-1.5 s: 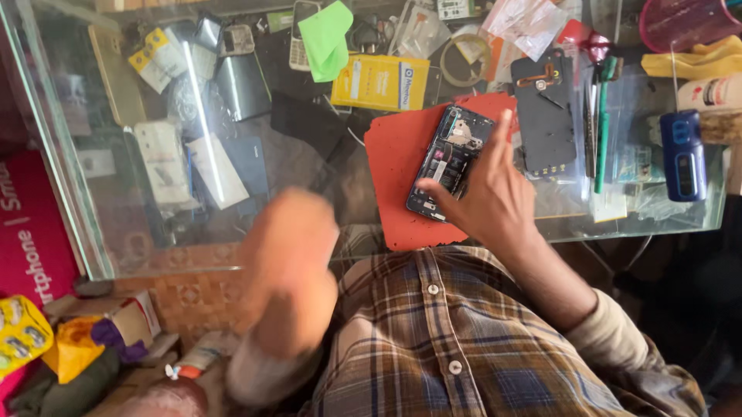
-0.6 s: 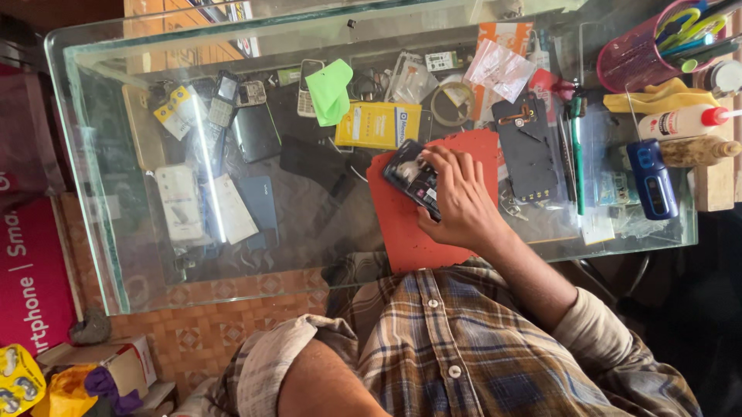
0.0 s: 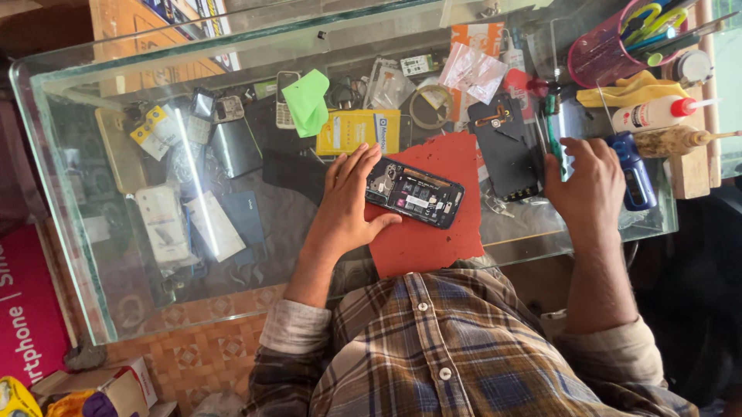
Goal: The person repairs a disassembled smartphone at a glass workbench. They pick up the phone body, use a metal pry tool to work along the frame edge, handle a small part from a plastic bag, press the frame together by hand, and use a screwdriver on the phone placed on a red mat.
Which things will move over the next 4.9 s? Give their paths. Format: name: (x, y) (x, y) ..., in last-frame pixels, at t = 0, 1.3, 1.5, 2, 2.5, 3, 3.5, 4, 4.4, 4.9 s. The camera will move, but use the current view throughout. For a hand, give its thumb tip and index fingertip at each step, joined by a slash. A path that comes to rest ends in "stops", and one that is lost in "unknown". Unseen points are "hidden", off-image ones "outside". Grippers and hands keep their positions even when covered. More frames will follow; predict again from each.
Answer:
opened blue smartphone body: (414, 193) (419, 186) (421, 185) (419, 182) (423, 171) (414, 189) (415, 190) (419, 192) (418, 198) (417, 199)
green screwdriver: (554, 137) (545, 132) (545, 132) (545, 132) (571, 122) (578, 120) stops
left hand: (400, 220)/(375, 154) (407, 216)/(383, 156) (403, 210)/(387, 156) (389, 189)/(374, 156) (465, 204)/(418, 148) (418, 222)/(392, 180) (415, 220)/(390, 186) (421, 225)/(388, 189) (420, 229)/(390, 195) (422, 225)/(391, 175)
right hand: (554, 157)/(564, 145) (461, 210)/(472, 164) (438, 217)/(456, 159) (534, 155)/(548, 144) (552, 154)/(566, 142) (587, 130)/(594, 127) (629, 40)/(630, 11) (648, 60)/(652, 37) (529, 155)/(532, 149) (542, 156)/(553, 153)

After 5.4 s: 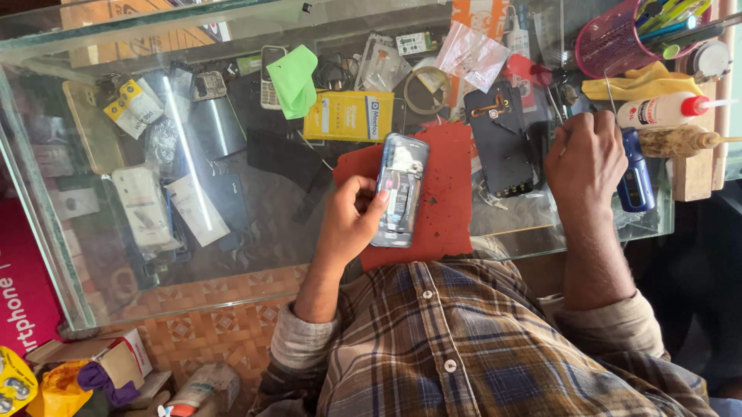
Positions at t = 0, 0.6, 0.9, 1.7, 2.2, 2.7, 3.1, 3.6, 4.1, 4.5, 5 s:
opened blue smartphone body: (399, 191) (427, 201) (426, 207) (433, 168) (413, 191) (411, 192) (408, 189) (407, 186) (402, 189) stops
perforated metal tweezers: hidden (564, 131) (538, 150) (556, 196) (545, 212) (547, 217) (538, 233) (528, 237) (521, 249) (553, 234) (553, 239)
left hand: (387, 195)/(380, 191) (406, 209)/(390, 151) (402, 182)/(390, 164) (410, 206)/(388, 169) (426, 215)/(421, 183) (428, 222)/(408, 193) (427, 218)/(404, 193) (425, 216)/(401, 189) (423, 216)/(403, 190) stops
right hand: (561, 134)/(569, 136) (574, 136)/(558, 123) (537, 147)/(542, 137) (507, 198)/(511, 189) (492, 214)/(496, 207) (486, 214)/(492, 209) (469, 218)/(482, 212) (459, 215)/(471, 210) (471, 227)/(477, 222) (479, 221)/(488, 217) (471, 221)/(479, 218)

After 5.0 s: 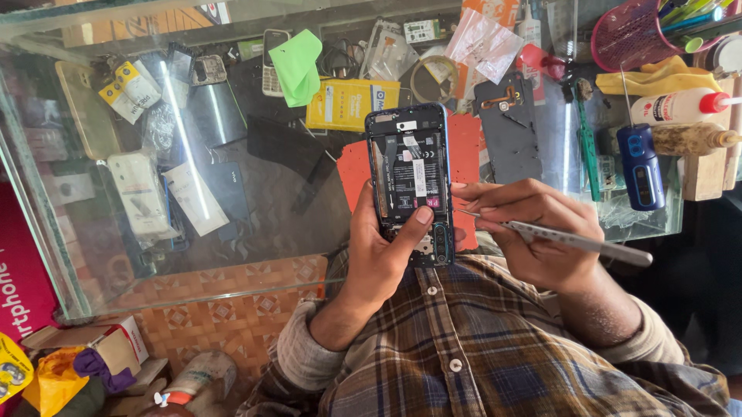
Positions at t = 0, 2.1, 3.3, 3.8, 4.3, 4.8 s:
opened blue smartphone body: (410, 185) (410, 178) (416, 201) stops
perforated metal tweezers: (561, 237) hidden (562, 143) stops
small clear zip bag: (486, 45) (486, 45) (425, 131) (433, 155) (437, 141) (427, 139)
left hand: (426, 210)/(412, 182) (418, 215)/(374, 163) (419, 152)/(409, 117) (426, 153)/(423, 152) (416, 146)/(418, 123) (404, 144)/(395, 112)
right hand: (477, 216)/(486, 214) (685, 101)/(696, 79) (459, 129)/(462, 131) (446, 164)/(449, 133) (460, 133)/(478, 138) (454, 126)/(442, 114)

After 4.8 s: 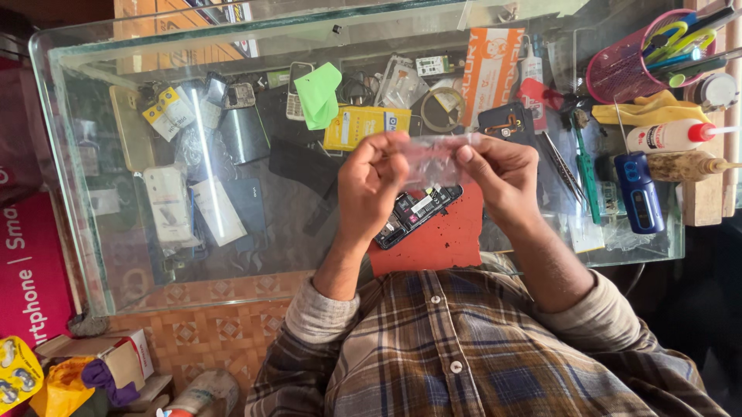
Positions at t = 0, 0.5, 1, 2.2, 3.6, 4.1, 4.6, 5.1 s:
opened blue smartphone body: (415, 211) (415, 211) (415, 211) (415, 211) (415, 211) (415, 211) (420, 197) (418, 193)
small clear zip bag: (434, 160) (413, 169) (432, 185) (336, 184) (416, 185) (534, 155) (543, 158) (543, 158)
left hand: (412, 164)/(405, 136) (435, 177)/(403, 140) (465, 198)/(443, 153) (326, 172)/(306, 150) (426, 207)/(411, 175) (440, 208)/(434, 196) (401, 193)/(396, 184) (429, 239)/(393, 178)
right hand: (460, 150)/(449, 139) (458, 163)/(432, 166) (464, 139)/(434, 147) (493, 112)/(435, 117) (447, 184)/(448, 183) (553, 177)/(556, 176) (554, 196)/(559, 182) (582, 158)/(585, 161)

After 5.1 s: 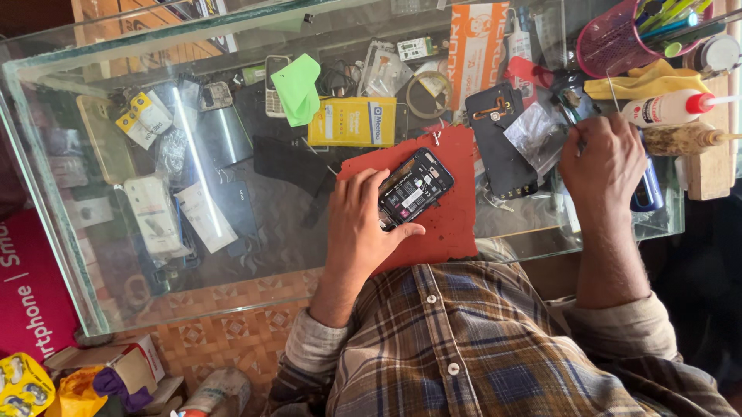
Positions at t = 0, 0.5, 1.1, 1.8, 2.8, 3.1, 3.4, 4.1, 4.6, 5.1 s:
opened blue smartphone body: (407, 192) (407, 192) (399, 193) (384, 196) (378, 204) (374, 228) hidden (369, 230) (361, 232) (363, 220)
tiny metal phone part: (436, 137) (436, 137) (436, 137) (447, 137) (457, 187) (466, 184) (468, 183) (451, 240) (445, 228) (438, 217)
left hand: (425, 230)/(384, 170) (418, 224)/(387, 167) (419, 221)/(379, 167) (403, 203)/(367, 177) (398, 194)/(371, 166) (384, 216)/(367, 165) (458, 352)/(403, 217) (393, 224)/(363, 194) (403, 208)/(378, 187) (389, 192)/(375, 176)
right hand: (577, 134)/(580, 137) (562, 134)/(570, 136) (456, 157)/(466, 148) (454, 148)/(464, 143) (470, 188)/(457, 186) (480, 185)/(472, 181) (479, 192)/(475, 179) (462, 237)/(464, 229) (458, 224)/(459, 219) (453, 223)/(446, 208)

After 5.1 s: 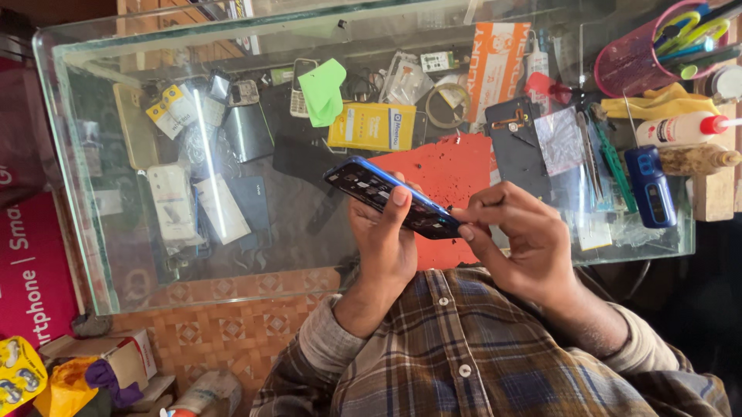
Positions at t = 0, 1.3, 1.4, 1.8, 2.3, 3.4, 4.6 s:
left hand: (404, 193)/(391, 178) (393, 183)/(378, 178) (395, 183)/(378, 176) (416, 196)/(394, 180) (423, 198)/(401, 185) (418, 189)/(399, 180) (413, 187)/(400, 185)
right hand: (466, 228)/(460, 213) (481, 214)/(476, 209) (480, 212)/(476, 206) (468, 219)/(467, 210) (467, 221)/(464, 211) (474, 221)/(477, 207) (474, 215)/(471, 207)

